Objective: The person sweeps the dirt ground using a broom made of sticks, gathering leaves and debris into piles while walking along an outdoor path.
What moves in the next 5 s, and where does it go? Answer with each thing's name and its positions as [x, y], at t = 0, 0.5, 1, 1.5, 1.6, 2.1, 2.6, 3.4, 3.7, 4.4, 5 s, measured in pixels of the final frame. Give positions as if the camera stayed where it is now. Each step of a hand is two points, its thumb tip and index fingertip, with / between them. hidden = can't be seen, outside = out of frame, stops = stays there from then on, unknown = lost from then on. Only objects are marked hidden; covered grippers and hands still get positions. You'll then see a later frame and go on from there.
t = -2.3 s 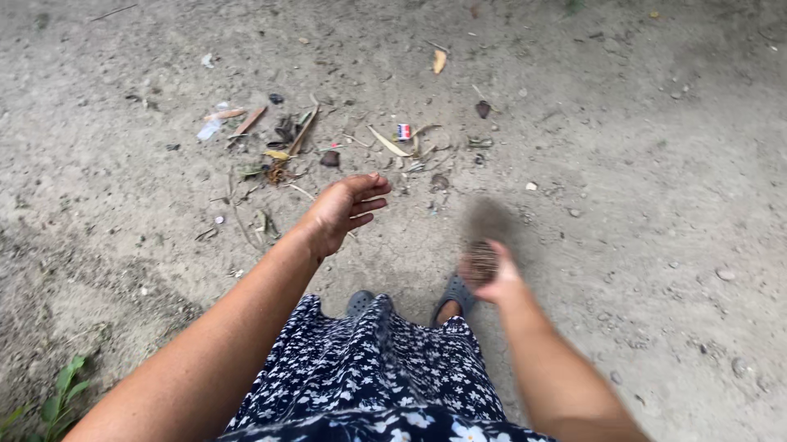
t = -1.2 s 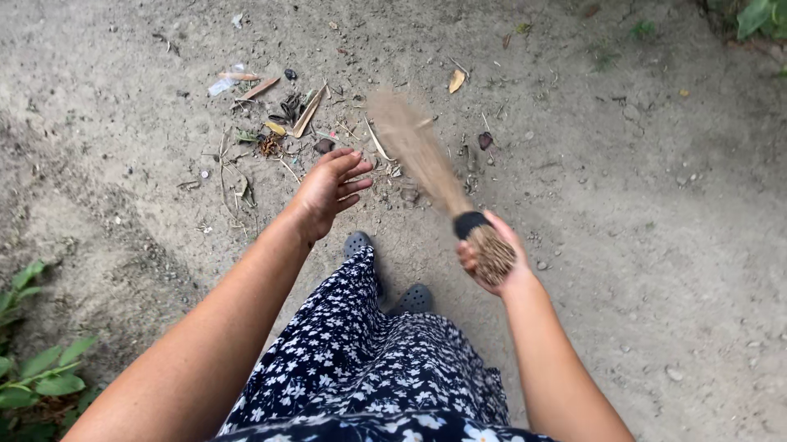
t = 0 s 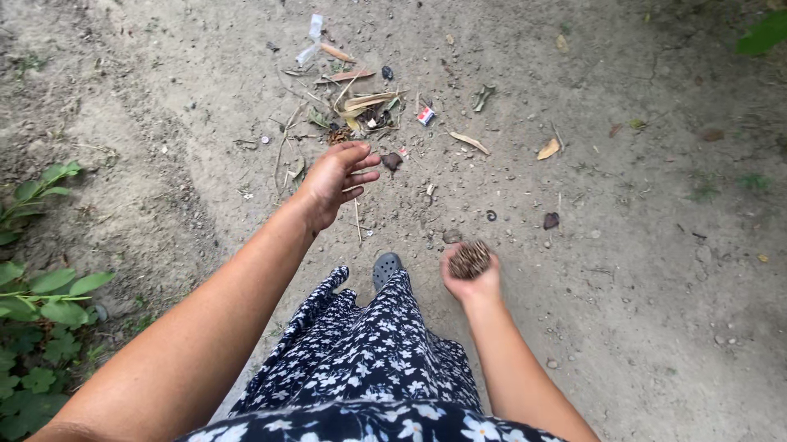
stick broom with black band: [469, 259] [486, 198] [433, 156] [659, 325] [630, 292] [703, 221] [622, 198] [615, 131] [697, 97] [655, 81] [585, 30]
left hand: [364, 145]/[368, 146] [355, 124]/[359, 125] [391, 118]/[393, 119] [482, 135]/[478, 135] [500, 139]/[493, 139] [607, 176]/[587, 172] [618, 165]/[598, 162] [578, 132]/[563, 132] [628, 133]/[612, 132] [622, 142]/[607, 140] [567, 189]/[549, 183]
right hand: [485, 245]/[467, 242] [505, 218]/[482, 225] [473, 170]/[443, 191] [673, 314]/[654, 300] [654, 284]/[633, 272] [738, 249]/[703, 255] [656, 201]/[627, 217] [638, 121]/[619, 138] [740, 96]/[713, 112] [702, 75]/[680, 106] [619, 5]/[610, 32]

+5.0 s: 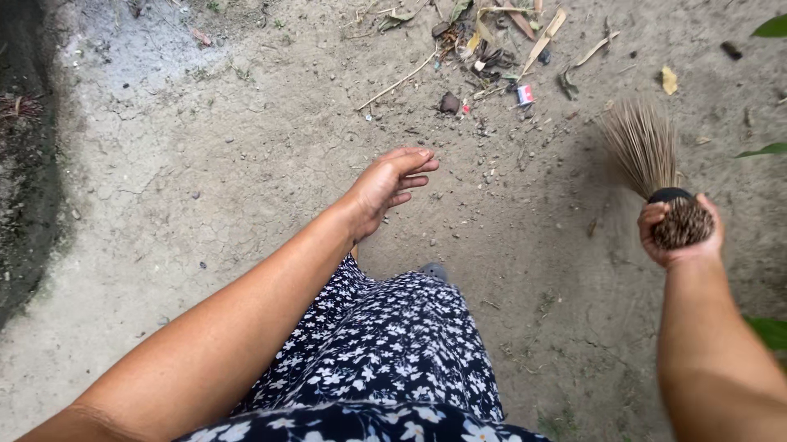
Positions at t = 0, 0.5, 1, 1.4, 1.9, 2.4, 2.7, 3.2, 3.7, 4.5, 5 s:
stick broom with black band: [657, 178] [558, 202] [539, 135] outside [610, 160] outside [778, 55] outside outside outside outside
left hand: [424, 154]/[433, 154] [428, 64]/[440, 74] outside outside outside outside outside outside outside outside outside
right hand: [703, 198]/[666, 203] [578, 180]/[560, 177] [568, 120]/[541, 116] outside [645, 149]/[619, 136] outside outside/[776, 40] outside outside outside outside

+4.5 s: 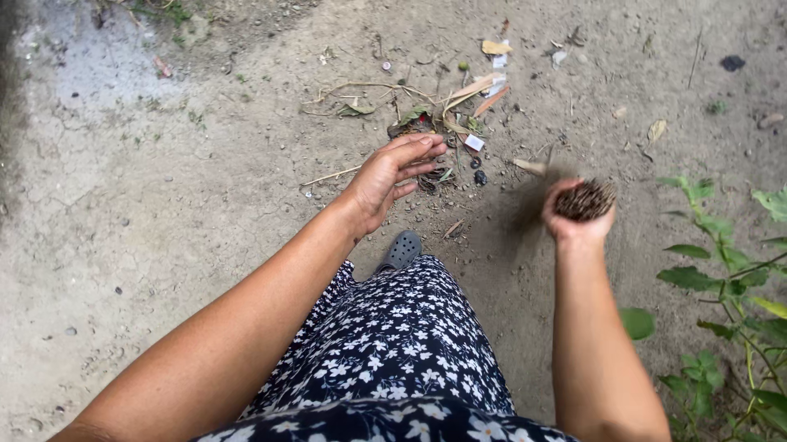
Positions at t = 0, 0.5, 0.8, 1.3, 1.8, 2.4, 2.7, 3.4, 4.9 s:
stick broom with black band: [571, 203] [385, 194] [354, 229] [377, 150] [393, 97] [403, 166] [510, 30] [370, 11] outside
left hand: [427, 140]/[443, 140] [245, 173]/[276, 161] [167, 213]/[203, 194] [144, 243]/[178, 218] [133, 232]/[171, 212] [204, 134]/[239, 125] [177, 103]/[206, 99] outside outside
right hand: [600, 186]/[580, 180] [427, 194]/[402, 217] [400, 203]/[382, 215] [403, 136]/[399, 155] [415, 67]/[397, 83] [458, 142]/[433, 156] [489, 33]/[483, 51] outside outside

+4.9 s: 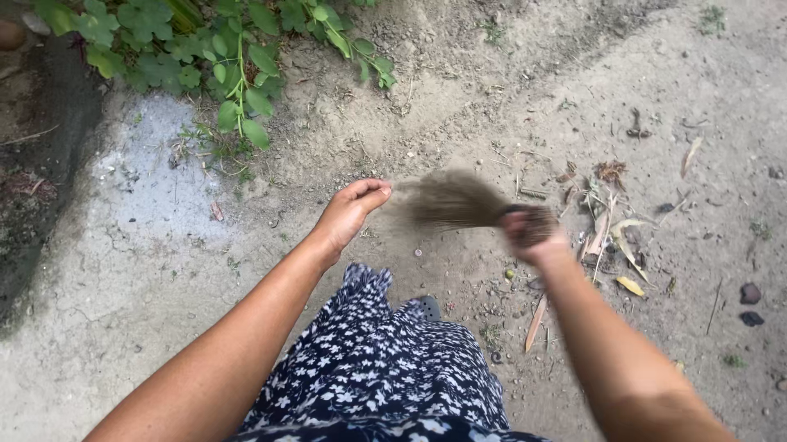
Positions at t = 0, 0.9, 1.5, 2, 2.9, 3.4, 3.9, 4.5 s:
stick broom with black band: [477, 209] [630, 126] [783, 225] [704, 419] [730, 326] [737, 377] [728, 359] [647, 381]
left hand: [385, 194]/[390, 189] [530, 37]/[526, 52] [782, 229]/[758, 265] outside [676, 371]/[637, 392] [646, 399]/[593, 408] [648, 383]/[603, 389] [678, 362]/[660, 369]
right hand: [539, 218]/[524, 211] [650, 127]/[627, 134] [631, 325]/[623, 322] outside [683, 440]/[632, 428] outside outside/[535, 438] [494, 405]/[474, 375]

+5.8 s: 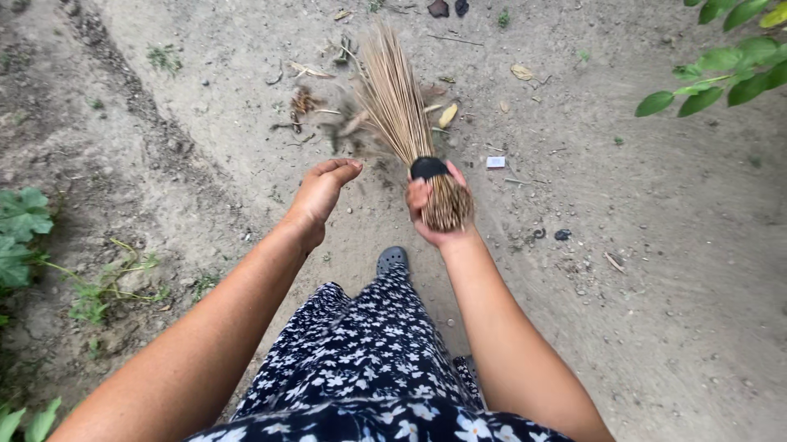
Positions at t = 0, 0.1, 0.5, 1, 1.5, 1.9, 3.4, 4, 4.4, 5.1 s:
stick broom with black band: [412, 141] [445, 169] [440, 208] [579, 256] [568, 225] [739, 358] [508, 136] [615, 120] outside outside
left hand: [358, 167]/[362, 167] [362, 170]/[365, 167] [344, 167]/[349, 167] [420, 166]/[421, 165] [550, 197]/[539, 192] [629, 224]/[613, 219] [434, 10]/[434, 20] outside outside outside
right hand: [454, 164]/[423, 176] [472, 189]/[444, 198] [449, 197]/[426, 198] [596, 282]/[562, 279] [604, 250]/[576, 258] [759, 356]/[730, 344] [523, 126]/[506, 120] [621, 108]/[606, 98] outside/[479, 14] outside

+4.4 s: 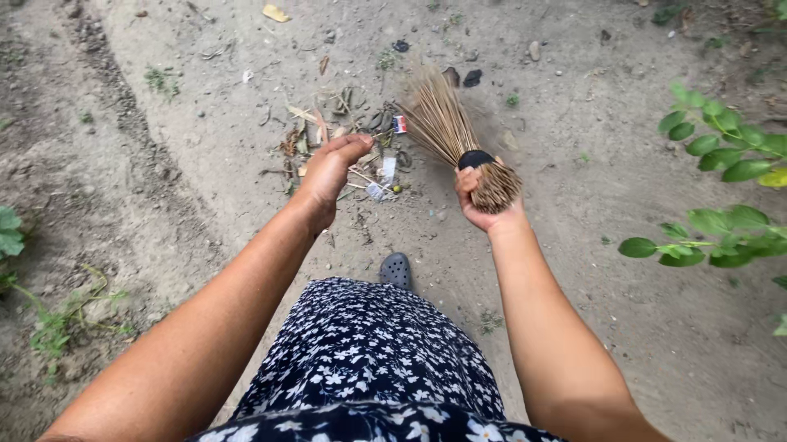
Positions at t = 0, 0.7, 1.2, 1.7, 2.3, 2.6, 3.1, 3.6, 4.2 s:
stick broom with black band: [457, 141] [499, 82] [729, 80] outside outside outside outside outside outside
left hand: [367, 144]/[374, 142] [401, 79]/[401, 84] outside outside outside outside outside outside outside
right hand: [497, 156]/[463, 170] [518, 71]/[499, 77] [752, 62]/[728, 55] outside outside outside outside outside outside

